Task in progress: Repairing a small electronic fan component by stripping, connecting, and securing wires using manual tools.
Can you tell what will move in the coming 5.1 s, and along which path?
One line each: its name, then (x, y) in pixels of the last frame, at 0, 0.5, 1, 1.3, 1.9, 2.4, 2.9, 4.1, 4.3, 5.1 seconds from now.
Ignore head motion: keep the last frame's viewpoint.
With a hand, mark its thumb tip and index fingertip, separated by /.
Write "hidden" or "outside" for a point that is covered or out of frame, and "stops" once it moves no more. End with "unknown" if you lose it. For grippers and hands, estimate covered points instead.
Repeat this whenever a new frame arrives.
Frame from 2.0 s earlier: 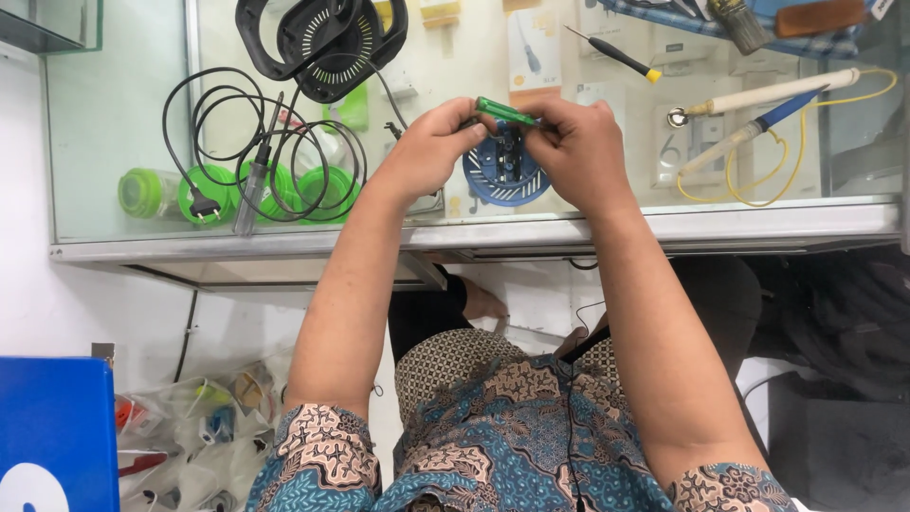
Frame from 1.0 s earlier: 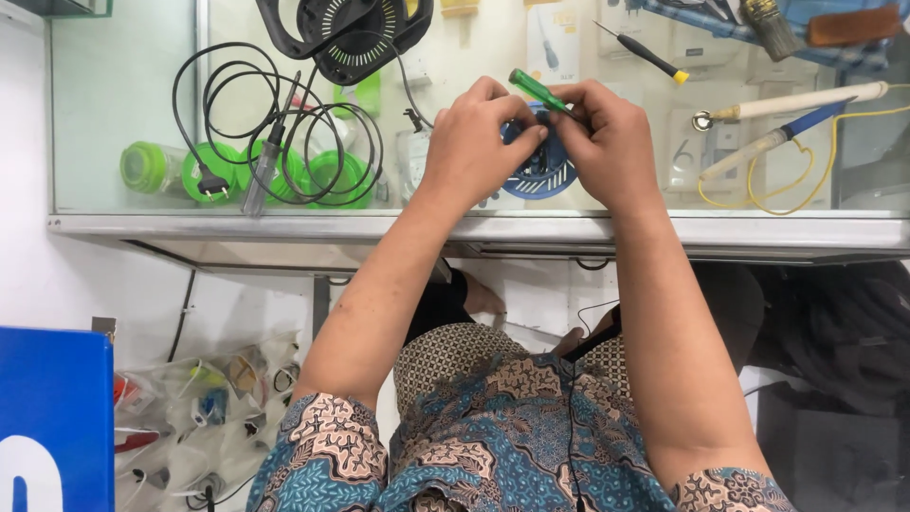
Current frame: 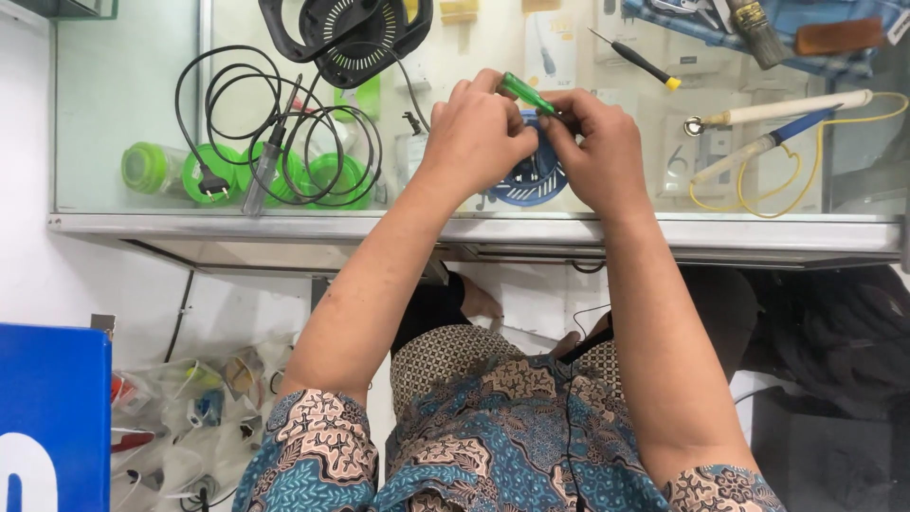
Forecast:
green-handled screwdriver: (546, 107) (547, 108) (584, 79) (606, 117) stops
round blue plastic fan housing: (526, 165) (536, 170) (528, 163) (528, 163) (534, 174) (535, 171) (536, 177) (527, 189) stops
left hand: (526, 130)/(512, 148) (533, 132)/(526, 131) (502, 158)/(516, 131) (475, 152)/(497, 110) (514, 156)/(513, 146) (509, 170)/(513, 165) (516, 160)/(520, 156) (522, 166)/(522, 164) stops
right hand: (550, 124)/(536, 108) (554, 124)/(538, 109) (592, 92)/(584, 99) (610, 127)/(616, 120) (506, 202)/(528, 153) (540, 173)/(528, 147) (533, 164)/(539, 162) (535, 163)/(530, 170) (537, 164)/(527, 167) (537, 159)/(534, 168)

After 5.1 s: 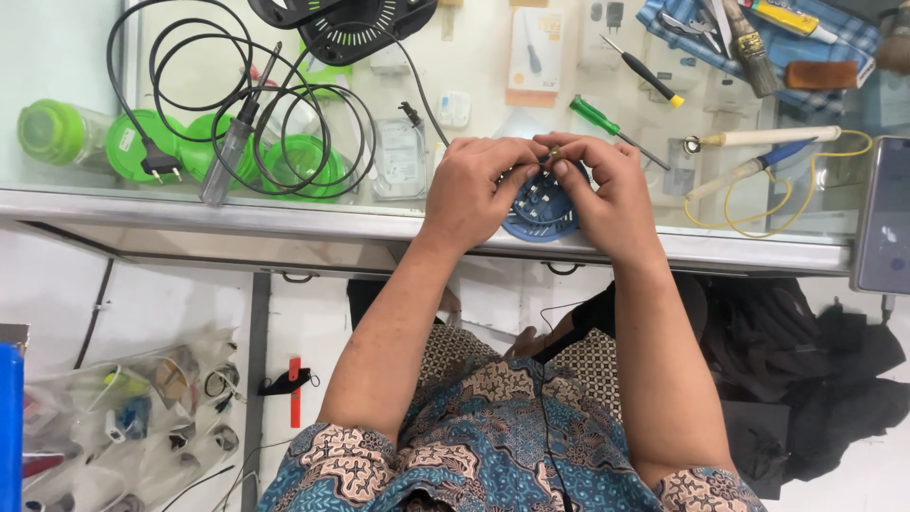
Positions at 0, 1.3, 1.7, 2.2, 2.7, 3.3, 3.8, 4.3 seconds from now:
green and black scissors: hidden hidden outside outside outside outside outside (539, 277)
left hand: (536, 165)/(536, 170) (498, 183)/(498, 156) (496, 185)/(493, 156) (498, 185)/(491, 153) (460, 189)/(454, 161) (501, 175)/(492, 144) (507, 177)/(489, 141) (531, 293)/(523, 253)
right hand: (555, 165)/(551, 174) (778, 207)/(761, 194) (650, 206)/(640, 228) (630, 193)/(644, 225) (728, 203)/(726, 206) outside outside (555, 304)/(551, 299)

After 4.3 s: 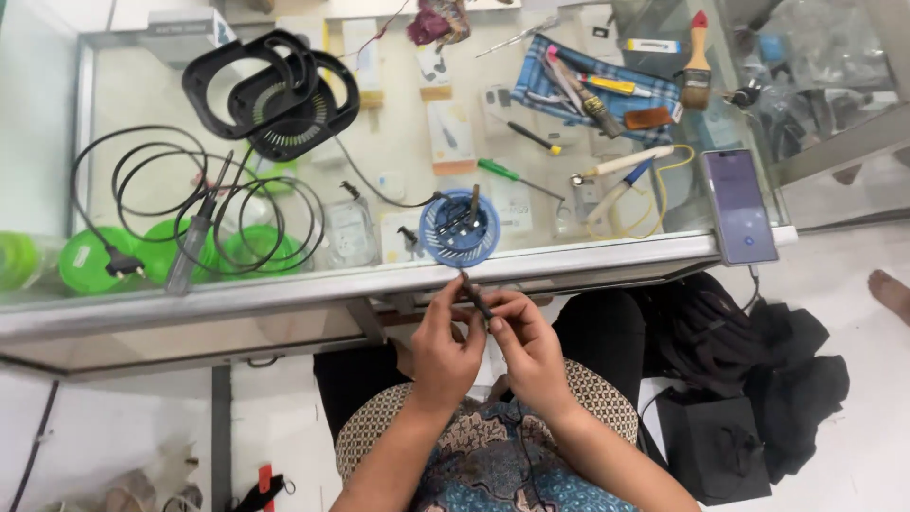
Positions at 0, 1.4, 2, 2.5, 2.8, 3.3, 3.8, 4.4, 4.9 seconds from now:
green and black scissors: (476, 299) (496, 259) (490, 227) (489, 228) (482, 241) (407, 289) (430, 202) (447, 205) (439, 210)
short tan wire sleeve: (475, 201) (496, 207) (498, 203) (500, 200) (501, 198) hidden hidden (483, 178) (489, 176)
left hand: (473, 314)/(458, 279) (522, 273)/(526, 268) (516, 250)/(526, 246) (513, 257)/(525, 253) (510, 260)/(516, 252) (431, 303)/(448, 287) (468, 224)/(428, 209) (469, 224)/(445, 210) (467, 223)/(440, 209)
right hand: (495, 319)/(491, 316) (492, 186)/(487, 182) (481, 189)/(478, 177) (486, 187)/(481, 175) (505, 172)/(499, 162) (504, 188)/(503, 189) (467, 204)/(464, 189) (493, 175)/(483, 181) (497, 170)/(515, 161)

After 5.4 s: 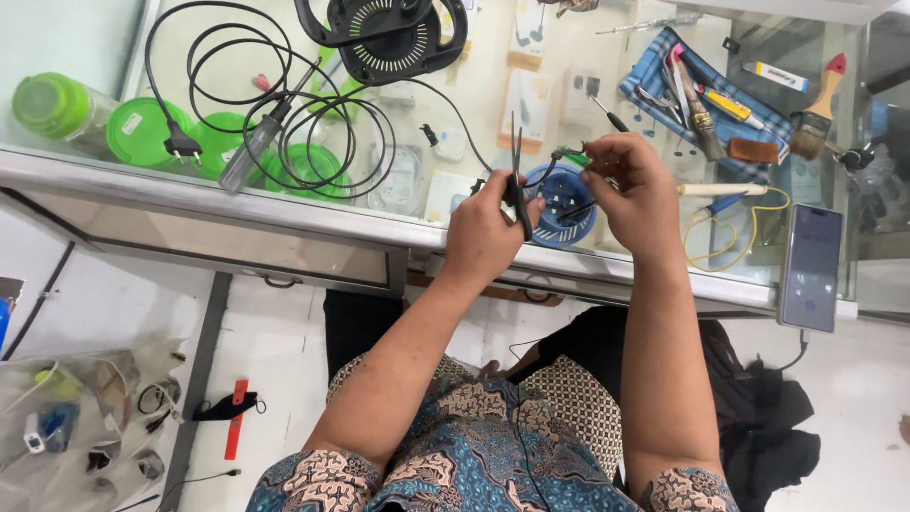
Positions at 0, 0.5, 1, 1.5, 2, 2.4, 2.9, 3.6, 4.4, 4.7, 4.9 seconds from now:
round blue plastic fan housing: (557, 206) (557, 206) (557, 206) (557, 206) (557, 206) (557, 206) (557, 206) (557, 206) (557, 206) (542, 176) (525, 146)
green and black scissors: (516, 182) (515, 188) (587, 257) (632, 207) (634, 204) (635, 208) (462, 255) (409, 166) (399, 168) stops
short tan wire sleeve: (594, 166) (600, 166) (634, 183) (641, 178) (641, 183) (647, 187) hidden hidden (628, 175) (628, 175) hidden
left hand: (539, 205)/(520, 183) (537, 212)/(521, 182) (606, 286)/(608, 276) (653, 243)/(638, 247) (654, 241)/(642, 243) (656, 242)/(648, 241) (502, 294)/(474, 254) (388, 193)/(391, 200) (490, 200)/(489, 192) (465, 155)/(464, 150) (514, 115)/(510, 108)
right hand: (583, 174)/(594, 149) (630, 146)/(622, 138) (643, 160)/(656, 138) (642, 161)/(650, 154) (643, 159)/(648, 154) (654, 152)/(658, 150) (618, 151)/(625, 143) (590, 154)/(595, 130) (555, 241)/(558, 229) (545, 211)/(558, 191) (564, 160)/(565, 137)

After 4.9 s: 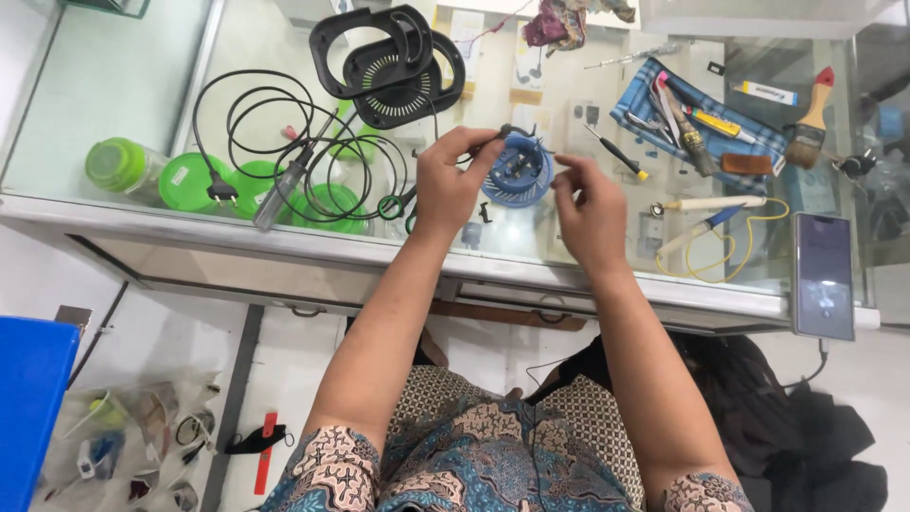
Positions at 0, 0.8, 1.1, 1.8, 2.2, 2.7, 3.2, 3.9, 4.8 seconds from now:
left hand: (507, 143)/(502, 137) (547, 128)/(548, 125) (542, 133)/(543, 130) (538, 133)/(536, 131) (528, 123)/(529, 129) (544, 142)/(539, 138) (527, 137)/(529, 133) (534, 143)/(539, 135) (524, 126)/(528, 118)
right hand: (559, 180)/(557, 160) (562, 130)/(567, 118) (551, 137)/(552, 129) (560, 134)/(560, 123) (582, 130)/(574, 115) (545, 150)/(549, 143) (542, 149)/(544, 141) (552, 146)/(552, 139) (537, 148)/(542, 144)

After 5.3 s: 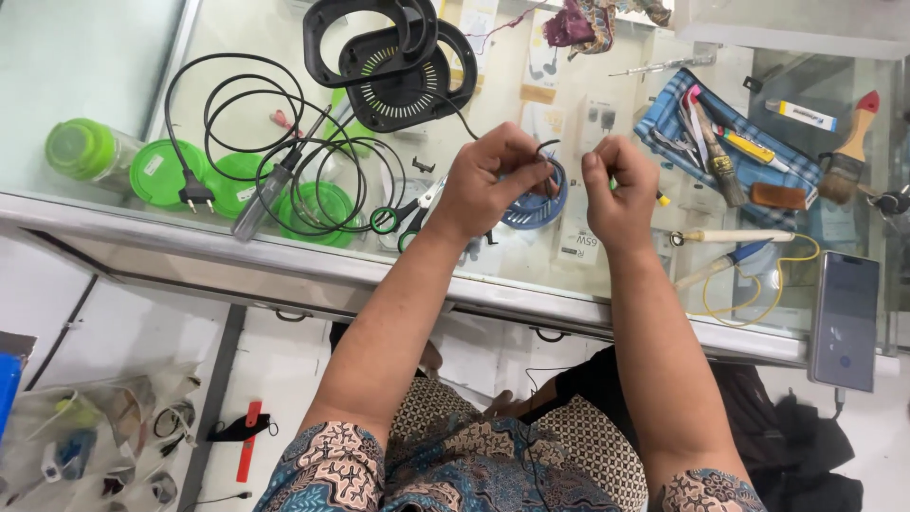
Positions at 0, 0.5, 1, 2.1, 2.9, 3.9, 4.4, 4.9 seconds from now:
green and black scissors: (407, 212) (407, 212) (407, 212) (407, 212) (407, 212) (407, 212) (413, 213) (389, 266)
black power cord with plug: (299, 154) (264, 181) (299, 176) (337, 183) (332, 178) (323, 175) (315, 168) (324, 178)
left hand: (553, 170)/(548, 164) (464, 130)/(453, 130) (491, 395)/(490, 400) (507, 365)/(519, 366) (531, 358)/(532, 347) (516, 368)/(518, 360) (398, 244)/(393, 212) (382, 299)/(362, 282)
right hand: (591, 149)/(599, 181) (578, 166)/(585, 186) (480, 376)/(460, 375) (551, 324)/(547, 347) (532, 347)/(533, 340) (581, 321)/(580, 316) (557, 350)/(621, 305) (552, 329)/(552, 306)

